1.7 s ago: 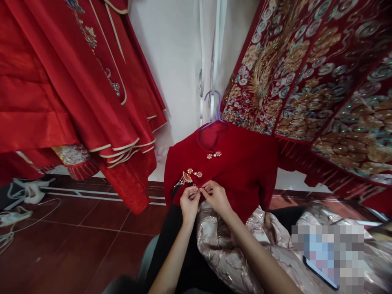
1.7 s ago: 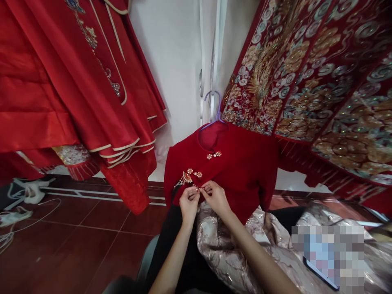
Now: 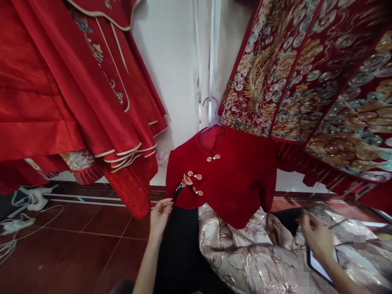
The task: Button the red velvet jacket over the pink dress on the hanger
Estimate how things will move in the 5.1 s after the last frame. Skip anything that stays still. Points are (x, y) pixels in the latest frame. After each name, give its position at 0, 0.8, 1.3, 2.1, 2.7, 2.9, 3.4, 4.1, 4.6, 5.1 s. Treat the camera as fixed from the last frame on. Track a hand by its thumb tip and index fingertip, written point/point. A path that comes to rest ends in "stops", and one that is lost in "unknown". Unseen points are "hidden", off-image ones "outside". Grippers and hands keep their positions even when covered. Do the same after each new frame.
red velvet jacket: (222, 173) (223, 171) (222, 171) (223, 171) (225, 171) (227, 170) (226, 162) (219, 143) (221, 144) (219, 149)
left hand: (172, 203)/(172, 200) (197, 194)/(198, 190) (199, 194)/(197, 193) (194, 173)/(195, 173) (208, 163)/(209, 162) (216, 159)/(218, 156) (219, 160)/(217, 160) (191, 156)/(181, 161) (193, 156)/(187, 162) (185, 154)/(181, 155)
right hand: (303, 208)/(296, 221) (204, 192)/(202, 191) (202, 193)/(201, 191) (210, 201)/(208, 197) (224, 212)/(220, 207) (234, 214)/(230, 209) (228, 172)/(226, 168) (238, 164)/(250, 144) (251, 146)/(262, 137) (246, 139)/(258, 147)

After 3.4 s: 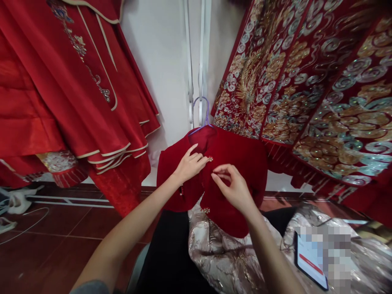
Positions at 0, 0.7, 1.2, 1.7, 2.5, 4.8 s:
red velvet jacket: (216, 163) (207, 144) (209, 146) (206, 151) (160, 205) (160, 205)
pink brocade dress: (227, 255) (227, 255) (227, 255) (227, 255) (221, 224) (227, 238)
left hand: (208, 162)/(206, 162) (179, 158)/(168, 163) (181, 158)/(175, 164) (173, 155)/(170, 157) (174, 153)/(175, 157) (172, 156)/(176, 161)
right hand: (215, 175)/(214, 171) (227, 166)/(239, 146) (240, 148)/(251, 139) (235, 141)/(247, 149) (249, 143)/(247, 143) unknown

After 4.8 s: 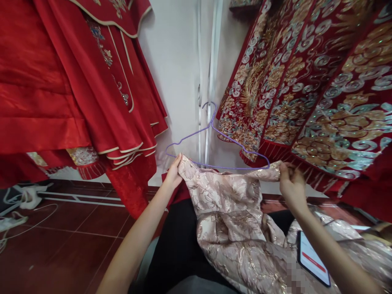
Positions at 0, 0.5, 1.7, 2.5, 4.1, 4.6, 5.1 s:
red velvet jacket: (179, 193) (179, 193) (179, 193) (179, 193) (182, 175) (181, 176) (182, 172)
pink brocade dress: (233, 229) (233, 230) (232, 223) (230, 220) (228, 217) stops

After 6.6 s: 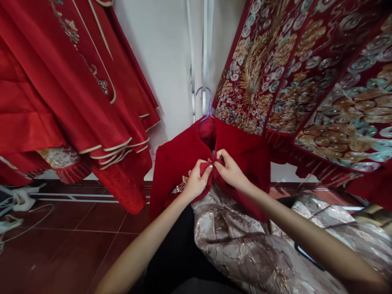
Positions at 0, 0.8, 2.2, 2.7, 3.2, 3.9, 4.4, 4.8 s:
left hand: (212, 166)/(210, 168) (207, 164)/(205, 161) (211, 176)/(210, 165) (217, 184)/(215, 173) (218, 186)/(218, 181) (192, 179)/(189, 174) stops
right hand: (214, 162)/(219, 160) (216, 165)/(209, 163) (215, 181)/(219, 163) (227, 190)/(222, 186) (209, 179)/(201, 174) (199, 179)/(196, 176) (199, 177)/(195, 173) (197, 174)/(195, 173)

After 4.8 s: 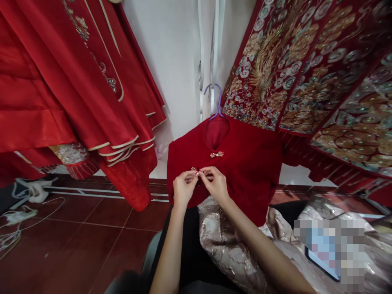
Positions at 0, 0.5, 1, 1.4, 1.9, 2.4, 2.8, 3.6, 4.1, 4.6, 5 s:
left hand: (197, 176)/(197, 173) (192, 188)/(196, 187) (198, 203)/(200, 199) (202, 204)/(204, 200) (202, 200)/(204, 198) (192, 189)/(191, 188) (204, 201)/(204, 198) (206, 203)/(204, 200) (207, 201)/(203, 198) (197, 177)/(197, 175) (197, 174)/(199, 172)
right hand: (202, 173)/(201, 172) (226, 183)/(223, 184) (215, 200)/(212, 196) (212, 200)/(208, 198) (207, 196)/(204, 194) (221, 188)/(217, 185) (210, 200)/(209, 193) (208, 200)/(208, 196) (208, 200)/(206, 196) (223, 207)/(216, 203) (223, 208)/(217, 204)

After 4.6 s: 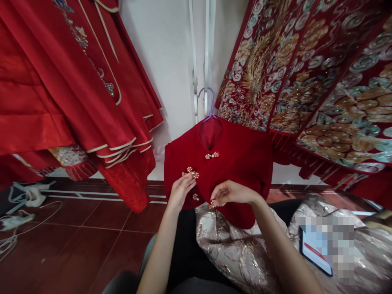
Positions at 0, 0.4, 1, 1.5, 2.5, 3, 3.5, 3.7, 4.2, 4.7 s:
red velvet jacket: (219, 168) (219, 168) (222, 169) (224, 168) (212, 138) (214, 139) (214, 142) (214, 143) (214, 153) (214, 153)
pink brocade dress: (232, 247) (232, 247) (232, 247) (232, 247) (232, 247) (232, 247) (232, 247) (232, 247) (229, 217) (229, 215)
left hand: (192, 177)/(193, 175) (193, 174)/(195, 173) (213, 161)/(214, 157) (216, 159)/(216, 159) (186, 156)/(172, 151) (190, 151)/(177, 147) (188, 153)/(176, 153) (182, 149)/(176, 152) (181, 144)/(178, 153) (171, 160)/(177, 164)
right hand: (217, 205)/(211, 201) (217, 206)/(212, 203) (238, 217)/(233, 212) (235, 195)/(234, 194) (232, 154)/(240, 137) (247, 138)/(254, 131) (250, 124)/(261, 132) (250, 126)/(259, 135) (259, 132)/(255, 133) (265, 166)/(266, 169)

